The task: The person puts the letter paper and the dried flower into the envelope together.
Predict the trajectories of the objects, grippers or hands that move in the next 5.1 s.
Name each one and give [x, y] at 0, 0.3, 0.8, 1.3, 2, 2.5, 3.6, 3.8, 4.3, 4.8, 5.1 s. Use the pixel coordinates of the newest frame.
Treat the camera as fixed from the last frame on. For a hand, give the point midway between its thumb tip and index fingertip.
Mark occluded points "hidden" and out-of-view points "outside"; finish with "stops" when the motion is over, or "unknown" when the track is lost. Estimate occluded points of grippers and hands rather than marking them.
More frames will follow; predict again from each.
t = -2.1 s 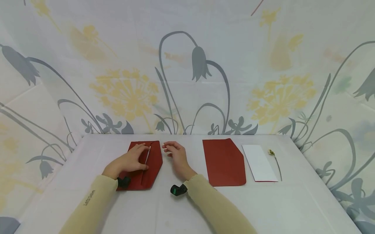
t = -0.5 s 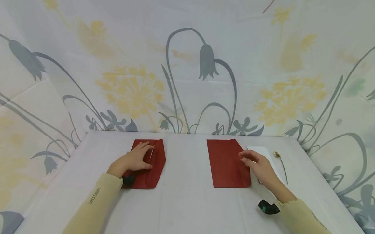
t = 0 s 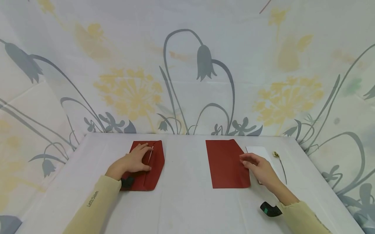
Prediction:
left hand: [154, 157] [154, 158] [156, 156] [173, 154] [214, 164] [220, 167] [221, 167] [220, 167] [220, 167] [220, 167] [231, 167]
right hand: [242, 159] [238, 161] [238, 163] [243, 163] [243, 169] [241, 173] [238, 174] [238, 173] [235, 164] [240, 170] [240, 172]

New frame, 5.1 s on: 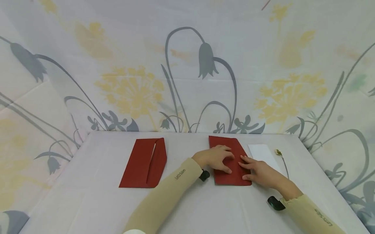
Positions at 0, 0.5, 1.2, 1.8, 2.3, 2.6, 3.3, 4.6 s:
right hand: [242, 170] [242, 170] [242, 170] [242, 170] [241, 170] [242, 170] [242, 169] [279, 155]

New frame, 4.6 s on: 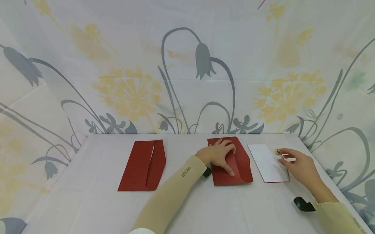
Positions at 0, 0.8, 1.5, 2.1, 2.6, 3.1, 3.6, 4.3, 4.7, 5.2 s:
white folded letter paper: [268, 163] [268, 163] [268, 163] [267, 162] [272, 161] [275, 158] [273, 151] [260, 149] [256, 149] [249, 156]
right hand: [279, 155] [278, 160] [274, 162] [275, 162] [279, 159] [282, 153] [282, 147] [270, 147] [265, 148] [258, 155]

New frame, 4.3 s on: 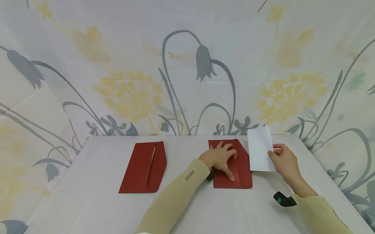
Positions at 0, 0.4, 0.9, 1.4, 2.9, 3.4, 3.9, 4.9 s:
white folded letter paper: [261, 150] [257, 150] [251, 157] [247, 161] [240, 161] [241, 161] [240, 161] [237, 161]
right hand: [271, 148] [266, 149] [259, 156] [253, 160] [240, 161] [244, 158] [242, 159] [239, 160]

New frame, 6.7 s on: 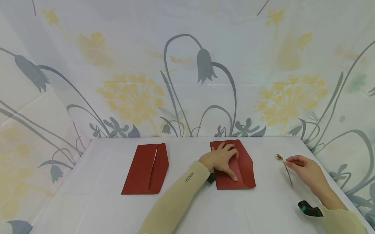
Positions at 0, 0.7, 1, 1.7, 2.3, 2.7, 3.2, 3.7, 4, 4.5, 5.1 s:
dried flower with stem: [286, 167] [286, 167] [288, 169] [285, 170] [283, 166] [284, 166] [286, 164] [281, 158] [274, 156] [259, 151] [246, 152]
right hand: [285, 160] [284, 167] [285, 167] [285, 167] [286, 166] [285, 166] [286, 165] [280, 159] [273, 156] [259, 152] [247, 152]

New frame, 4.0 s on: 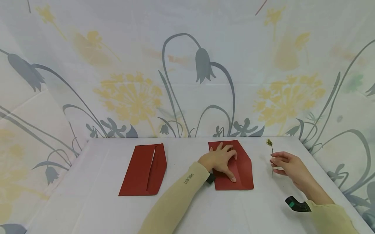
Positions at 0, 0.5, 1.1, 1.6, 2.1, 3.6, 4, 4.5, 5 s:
dried flower with stem: [272, 156] [258, 151] [245, 152] [239, 156] [238, 158] [238, 163] [240, 165] stops
right hand: [272, 156] [257, 152] [245, 153] [241, 156] stops

